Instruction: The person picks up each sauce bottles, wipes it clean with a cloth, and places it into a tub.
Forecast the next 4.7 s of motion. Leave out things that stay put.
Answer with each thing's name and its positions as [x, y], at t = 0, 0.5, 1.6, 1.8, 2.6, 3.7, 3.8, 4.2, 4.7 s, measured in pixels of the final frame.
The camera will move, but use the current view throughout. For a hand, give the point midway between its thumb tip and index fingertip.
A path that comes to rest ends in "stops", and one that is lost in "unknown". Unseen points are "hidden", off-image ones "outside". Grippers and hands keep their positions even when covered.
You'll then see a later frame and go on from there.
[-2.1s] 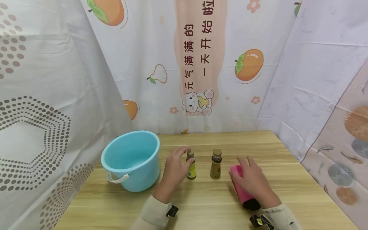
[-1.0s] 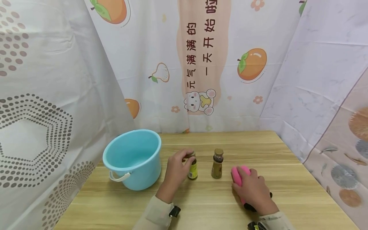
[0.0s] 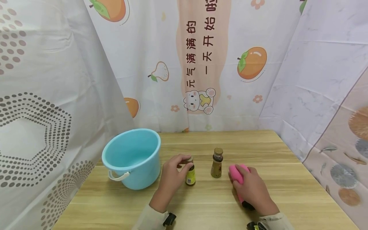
folded pink cloth: [243, 185] [241, 179] [213, 185] [209, 185] [208, 188] [211, 195] [211, 194] [210, 194] [209, 188]
right hand: [235, 174] [236, 167] [206, 172] [202, 172] [200, 174] [201, 183] [201, 183] [201, 181] [201, 175]

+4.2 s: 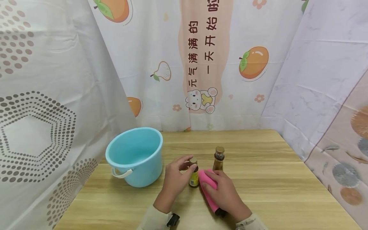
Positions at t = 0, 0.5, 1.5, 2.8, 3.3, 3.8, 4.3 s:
folded pink cloth: [212, 192] [211, 186] [211, 185] [214, 192] [214, 193] [212, 190] [212, 184]

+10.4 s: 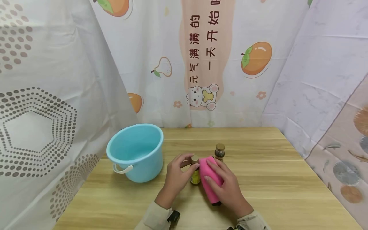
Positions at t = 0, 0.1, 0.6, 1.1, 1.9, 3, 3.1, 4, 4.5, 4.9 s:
folded pink cloth: [211, 180] [211, 180] [211, 182] [212, 183] [213, 186] [214, 188] [214, 188] [212, 180] [212, 180] [212, 183]

